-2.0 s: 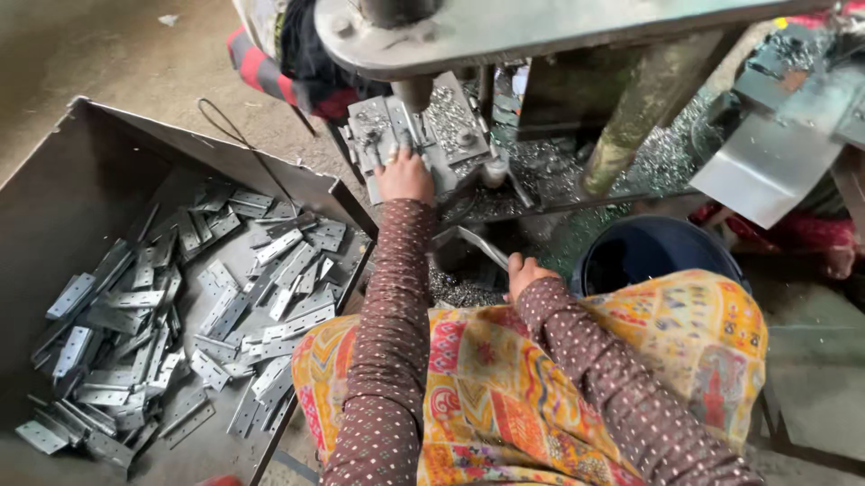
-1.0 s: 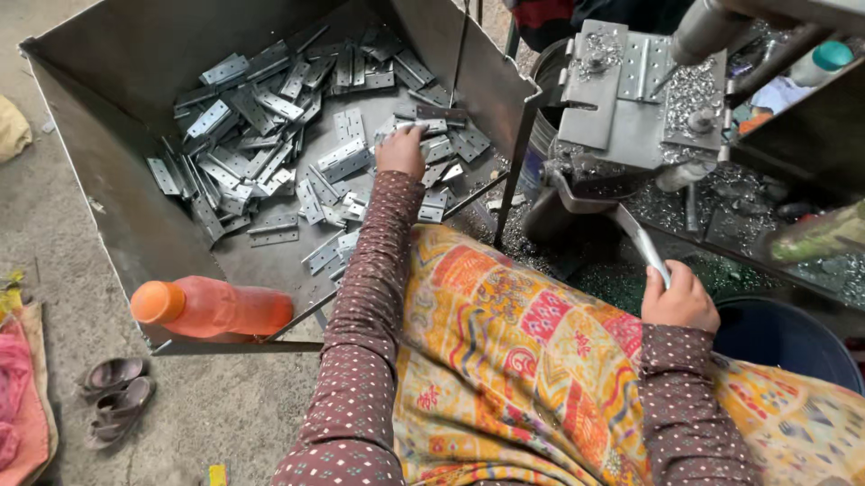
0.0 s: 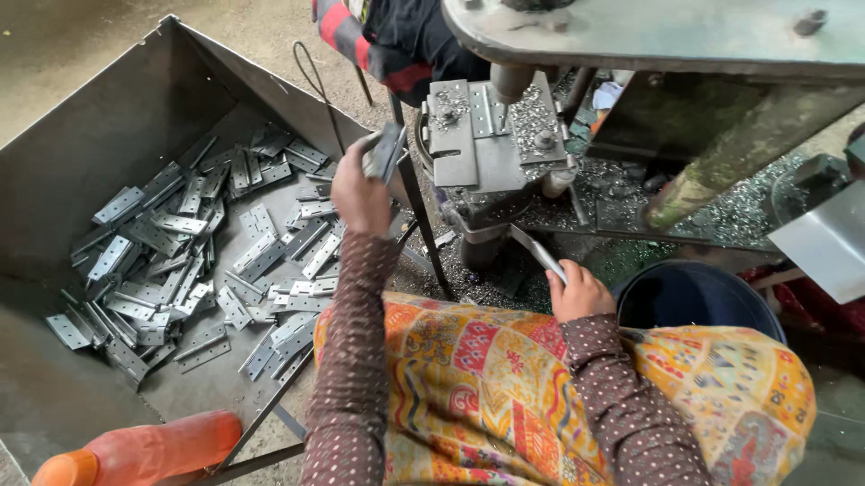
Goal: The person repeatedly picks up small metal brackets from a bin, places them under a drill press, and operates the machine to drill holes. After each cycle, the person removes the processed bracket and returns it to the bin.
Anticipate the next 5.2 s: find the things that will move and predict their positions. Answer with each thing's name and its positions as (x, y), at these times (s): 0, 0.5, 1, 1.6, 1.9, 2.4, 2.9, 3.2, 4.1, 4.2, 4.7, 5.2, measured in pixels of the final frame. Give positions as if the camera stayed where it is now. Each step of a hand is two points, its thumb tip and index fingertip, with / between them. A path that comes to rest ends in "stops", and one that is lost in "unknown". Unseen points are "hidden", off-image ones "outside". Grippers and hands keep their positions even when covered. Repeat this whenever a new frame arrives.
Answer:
steel hinge bracket: (489, 111) (489, 111) (489, 111) (487, 98) (482, 98) (479, 91) hidden hidden hidden hidden hidden hidden
steel hinge bracket: (385, 151) (454, 154) (485, 162) (490, 146) (487, 145) (487, 133) (481, 115) (482, 110) hidden hidden hidden hidden
steel hinge bracket: hidden hidden hidden hidden hidden hidden hidden hidden (513, 183) (500, 154) (496, 164) (492, 141)
left hand: (375, 163)/(368, 141) (450, 176)/(458, 162) (490, 180)/(464, 170) (494, 170)/(486, 161) (489, 167)/(483, 163) (493, 169)/(486, 166) (485, 153)/(482, 153) (482, 154)/(480, 156) (494, 199)/(499, 189) (496, 168)/(497, 164) (496, 186)/(477, 171) (495, 175)/(484, 165)
right hand: (551, 272)/(563, 264) (548, 273)/(559, 263) (549, 273)/(560, 263) (554, 293)/(560, 284) (549, 279)/(564, 288) (545, 304)/(561, 287) (541, 304)/(556, 283) (534, 315)/(559, 277) (554, 277)/(566, 270) (552, 275)/(565, 270) (546, 280)/(563, 274) (547, 291)/(559, 297)

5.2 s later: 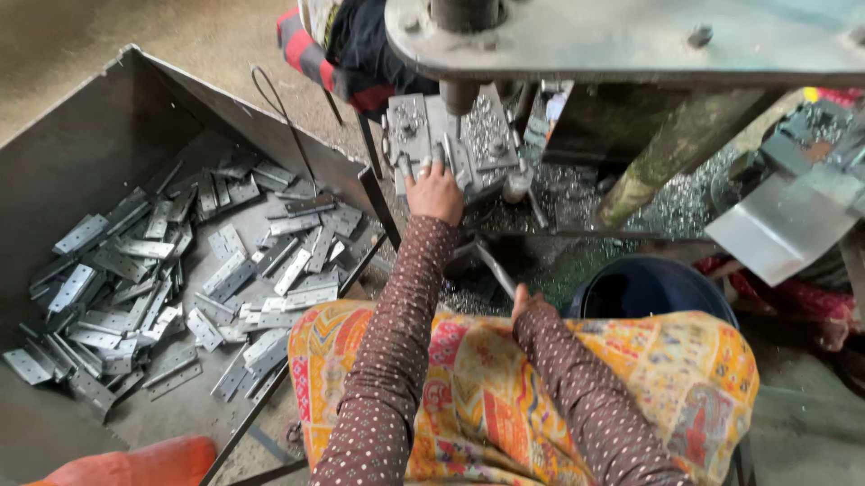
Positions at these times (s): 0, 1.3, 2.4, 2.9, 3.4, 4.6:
steel hinge bracket: (450, 158) (453, 130) (449, 138) (449, 138) (441, 123) hidden
steel hinge bracket: hidden hidden hidden (445, 186) (450, 163) (448, 143)
left hand: (456, 189)/(446, 181) (464, 164)/(461, 166) (302, 245)/(291, 234) (455, 202)/(443, 188) (460, 190)/(448, 182) (446, 178)/(446, 178)
right hand: (517, 297)/(529, 303) (516, 327)/(534, 296) (523, 296)/(539, 291) (518, 295)/(532, 288) (519, 317)/(528, 301) (513, 317)/(532, 288)

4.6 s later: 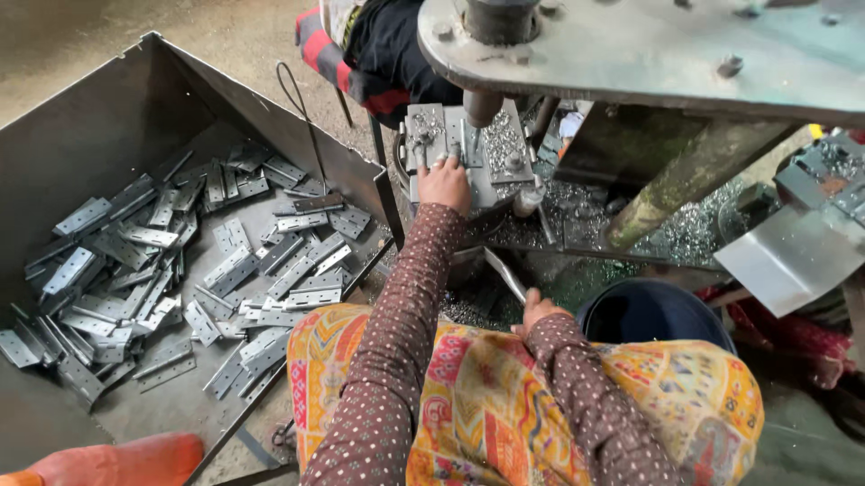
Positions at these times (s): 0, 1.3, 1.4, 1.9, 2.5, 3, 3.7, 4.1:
steel hinge bracket: hidden (457, 168) (451, 169) (466, 170) (460, 172) (462, 149) (461, 127) (467, 134)
left hand: (459, 176)/(459, 177) (458, 193)/(469, 169) (459, 197)/(447, 174) (472, 189)/(462, 185) (462, 209)/(459, 206) (459, 186)/(457, 183) (463, 170)/(457, 171) (415, 176)/(400, 163)
right hand: (515, 320)/(535, 292) (522, 295)/(535, 285) (522, 294)/(535, 287) (516, 313)/(528, 297) (504, 342)/(520, 315) (510, 333)/(524, 299) (514, 321)/(533, 294) (522, 312)/(541, 298)

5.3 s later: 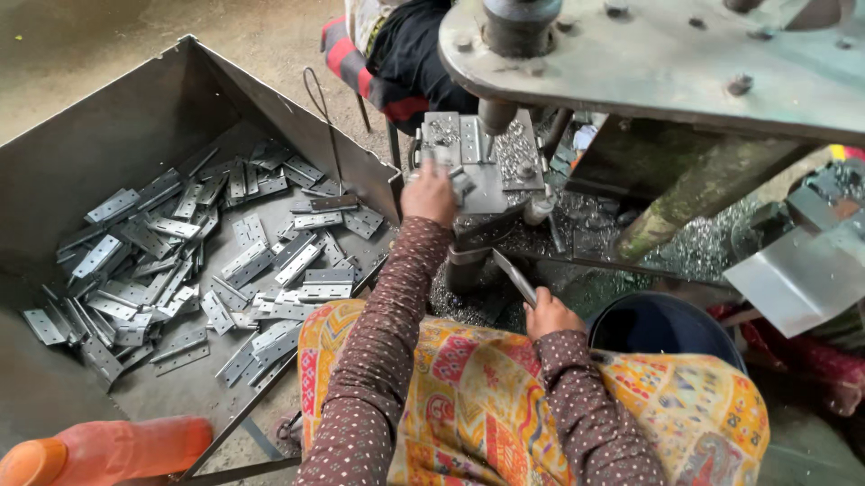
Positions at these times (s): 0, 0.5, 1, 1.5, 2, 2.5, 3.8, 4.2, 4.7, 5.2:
bent metal lever handle: (515, 275) (508, 275) (503, 264) (504, 268) (505, 271) (506, 266) (497, 273) (504, 276) (506, 264) (501, 279)
steel hinge bracket: (456, 184) (477, 176) (471, 172) (466, 137) (466, 130) hidden hidden hidden hidden hidden
steel hinge bracket: hidden hidden hidden (471, 178) (472, 170) (468, 146) (463, 129) (469, 122) (462, 102) (465, 114)
steel hinge bracket: hidden hidden hidden hidden hidden hidden (467, 169) (472, 163) (467, 142) (468, 155)
left hand: (443, 183)/(444, 153) (479, 195)/(471, 182) (474, 198)/(467, 197) (477, 203)/(467, 203) (475, 192)/(467, 190) (483, 186)/(464, 181) (473, 195)/(464, 194) (482, 185)/(469, 185) (476, 182)/(467, 187) (475, 194)/(467, 198)
right hand: (526, 305)/(541, 297) (523, 309)/(538, 300) (522, 307)/(536, 292) (516, 311)/(534, 293) (514, 317)/(535, 296) (519, 308)/(538, 289) (523, 317)/(527, 298) (518, 314)/(531, 293) (526, 308)/(534, 288) (517, 332)/(529, 303)

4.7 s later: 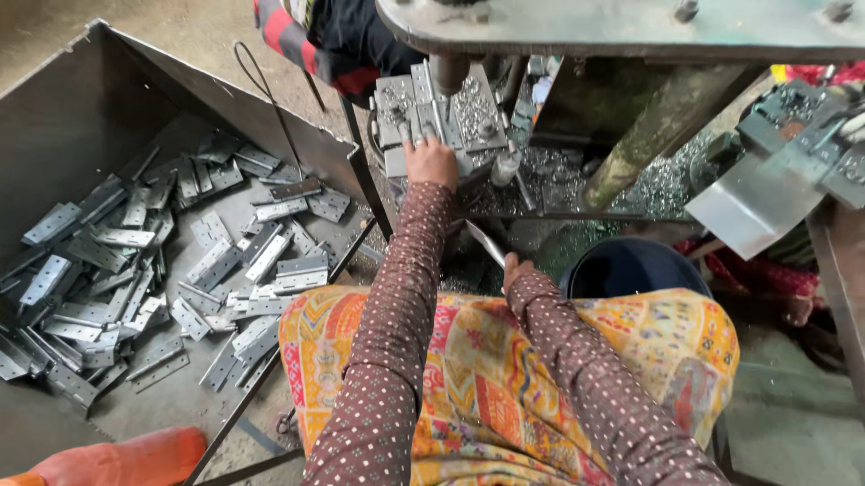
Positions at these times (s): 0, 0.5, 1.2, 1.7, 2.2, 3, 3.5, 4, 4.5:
bent metal lever handle: (487, 244) (484, 260) (486, 241) (490, 253) (489, 251) (490, 250) (489, 249) (489, 259) (487, 265)
steel hinge bracket: hidden hidden hidden (418, 133) (468, 185) (443, 155) (450, 160) (447, 148) (444, 139)
left hand: (450, 165)/(441, 171) (450, 177)/(442, 182) (447, 160)/(439, 167) (434, 154)/(435, 153) (454, 198)/(454, 186) (461, 177)/(444, 178) (453, 184)/(448, 162) (450, 177)/(446, 171) (452, 182)/(445, 176)
right hand: (510, 286)/(516, 266) (503, 311)/(513, 281) (505, 288)/(518, 265) (507, 295)/(521, 274) (514, 274)/(520, 272) (506, 284)/(520, 270) (506, 283)/(519, 269) (502, 310)/(516, 274) (497, 322)/(514, 289)

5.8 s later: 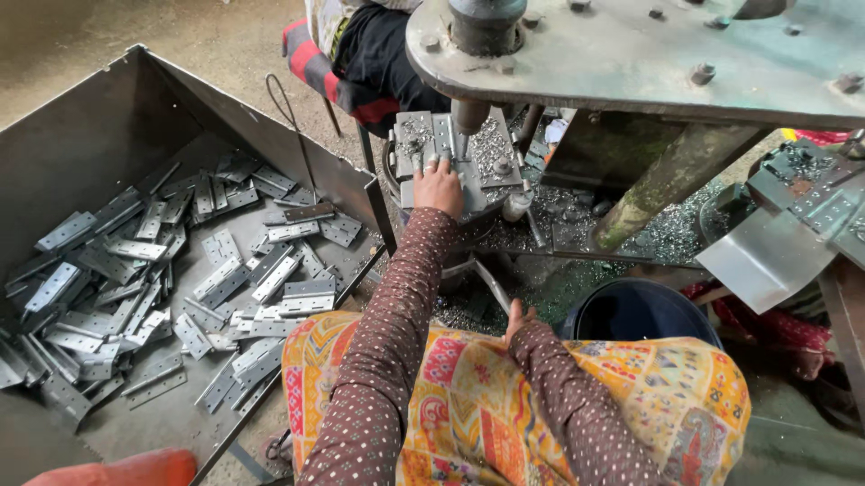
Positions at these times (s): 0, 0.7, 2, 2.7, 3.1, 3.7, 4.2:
steel hinge bracket: (450, 138) (454, 147) (454, 147) (442, 128) (445, 127) (441, 122) hidden
steel hinge bracket: hidden hidden (443, 194) (449, 168) (452, 170) (448, 162) (445, 154)
left hand: (450, 179)/(449, 177) (319, 225)/(314, 212) (427, 202)/(425, 176) (454, 197)/(448, 187) (453, 202)/(448, 192) (446, 197)/(444, 198) (446, 185)/(445, 185)
right hand: (503, 330)/(518, 295) (518, 294)/(526, 281) (516, 297)/(522, 283) (512, 300)/(520, 280) (513, 335)/(523, 304) (505, 329)/(523, 304) (506, 331)/(524, 305)

